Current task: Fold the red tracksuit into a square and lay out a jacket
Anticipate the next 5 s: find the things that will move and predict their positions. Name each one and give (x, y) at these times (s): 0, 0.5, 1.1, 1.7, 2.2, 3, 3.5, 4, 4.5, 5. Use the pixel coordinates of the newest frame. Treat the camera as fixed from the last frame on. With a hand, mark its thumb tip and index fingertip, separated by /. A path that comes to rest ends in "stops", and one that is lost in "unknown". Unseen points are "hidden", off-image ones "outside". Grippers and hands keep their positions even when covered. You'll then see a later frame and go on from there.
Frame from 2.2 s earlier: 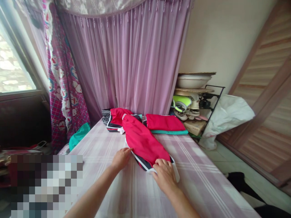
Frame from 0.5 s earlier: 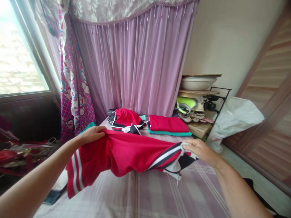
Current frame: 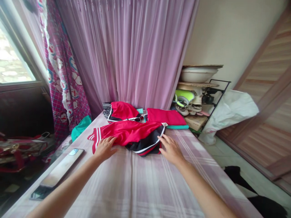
red, white and navy zip jacket: (130, 134) (129, 138) (126, 123) (126, 122) (125, 126) (133, 143) (132, 147) (135, 150) (135, 144) (134, 142)
left hand: (116, 146)/(116, 138) (105, 138)/(105, 138) (110, 131)/(109, 124) (109, 133)/(111, 131) (105, 142)/(106, 138) (110, 164)/(116, 165) (113, 165)/(115, 168) (110, 127)/(110, 127) (111, 130)/(109, 127) (92, 154)/(92, 152)
right hand: (162, 147)/(157, 137) (159, 152)/(161, 155) (153, 121)/(154, 119) (136, 132)/(136, 133) unknown

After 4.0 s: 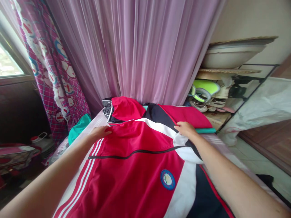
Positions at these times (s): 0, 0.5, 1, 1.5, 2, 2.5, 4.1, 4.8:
red, white and navy zip jacket: (143, 160) (143, 154) (142, 153) (143, 159) (147, 166) (145, 162) (146, 167) (145, 155)
left hand: (110, 131)/(110, 129) (111, 134)/(109, 129) (85, 172)/(86, 165) (91, 176)/(83, 181) (80, 188)/(77, 179) (84, 180)/(82, 171) (97, 151)/(93, 147) (106, 126)/(99, 121)
right hand: (176, 126)/(176, 128) (186, 132)/(187, 125) (201, 178)/(204, 173) (223, 189)/(225, 171) outside/(233, 217) (199, 156)/(200, 157) (198, 149)/(198, 147) (180, 122)/(181, 116)

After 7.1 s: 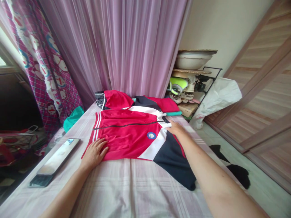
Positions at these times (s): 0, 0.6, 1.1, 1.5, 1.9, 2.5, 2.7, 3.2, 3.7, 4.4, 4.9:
left hand: (108, 148)/(108, 142) (108, 149)/(107, 143) (108, 148)/(108, 143) (108, 148)/(108, 142) (108, 151)/(108, 144) (92, 143)/(92, 140) (95, 141)/(92, 142) (94, 137)/(90, 136) (101, 148)/(101, 146) (94, 161)/(101, 160) (97, 163)/(100, 160)
right hand: (165, 127)/(167, 124) (169, 125)/(168, 124) (171, 124)/(176, 127) (176, 124)/(178, 127) (176, 133)/(178, 132) (159, 135)/(159, 129) (162, 135)/(162, 129) (161, 135)/(161, 130) (150, 159)/(151, 160) (154, 163)/(155, 167) (148, 152)/(150, 157)

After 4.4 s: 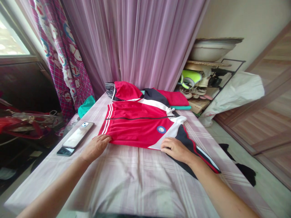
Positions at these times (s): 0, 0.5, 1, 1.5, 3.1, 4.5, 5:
red, white and navy zip jacket: (145, 123) (144, 124) (143, 123) (143, 123) (138, 124) (138, 122) (141, 123)
left hand: (107, 142)/(112, 142) (110, 143)/(111, 142) (129, 141)/(129, 131) (124, 131)/(126, 128) (122, 126)/(122, 119) (108, 103)/(105, 104) (110, 107)/(107, 108)
right hand: (160, 149)/(161, 152) (155, 139)/(156, 143) (136, 140)/(137, 132) (152, 128)/(153, 122) (141, 98)/(141, 99) (143, 98)/(143, 99) (137, 109)/(139, 106)

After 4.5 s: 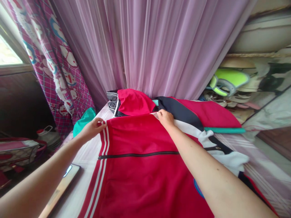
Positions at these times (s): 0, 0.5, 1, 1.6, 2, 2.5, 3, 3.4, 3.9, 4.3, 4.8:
red, white and navy zip jacket: (155, 157) (159, 158) (163, 158) (163, 158) (163, 158) (163, 158) (163, 158) (163, 158) (163, 158) (166, 166) (168, 170)
left hand: (106, 125)/(104, 125) (110, 128)/(107, 130) (111, 131)/(106, 123) (123, 144)/(121, 133) (129, 162)/(126, 149) (138, 185)/(135, 166) (103, 191)/(104, 174) (98, 191)/(100, 174) (98, 192)/(100, 175) (99, 203)/(104, 186) outside
right hand: (158, 113)/(158, 114) (151, 131)/(152, 124) (153, 129)/(154, 122) (155, 163)/(153, 148) (198, 157)/(197, 146) (185, 191)/(182, 169) (200, 185)/(198, 167) (205, 184)/(202, 169) (203, 187)/(201, 173) outside outside

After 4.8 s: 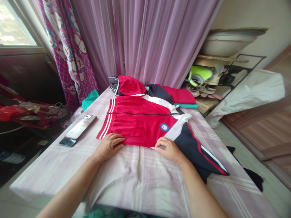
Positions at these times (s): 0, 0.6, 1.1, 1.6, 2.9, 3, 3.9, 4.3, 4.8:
left hand: (124, 144)/(126, 140) (115, 143)/(120, 144) (122, 143)/(121, 142) (122, 142)/(124, 133) (124, 128)/(123, 120) (121, 127)/(118, 118) (119, 127)/(117, 120) (120, 128)/(118, 120) (118, 126)/(117, 120)
right hand: (156, 147)/(156, 150) (156, 147)/(156, 151) (150, 133)/(149, 135) (136, 140)/(139, 129) (159, 133)/(160, 126) (159, 133)/(160, 126) (173, 120)/(175, 116) (149, 124)/(151, 118) (167, 121)/(172, 118)

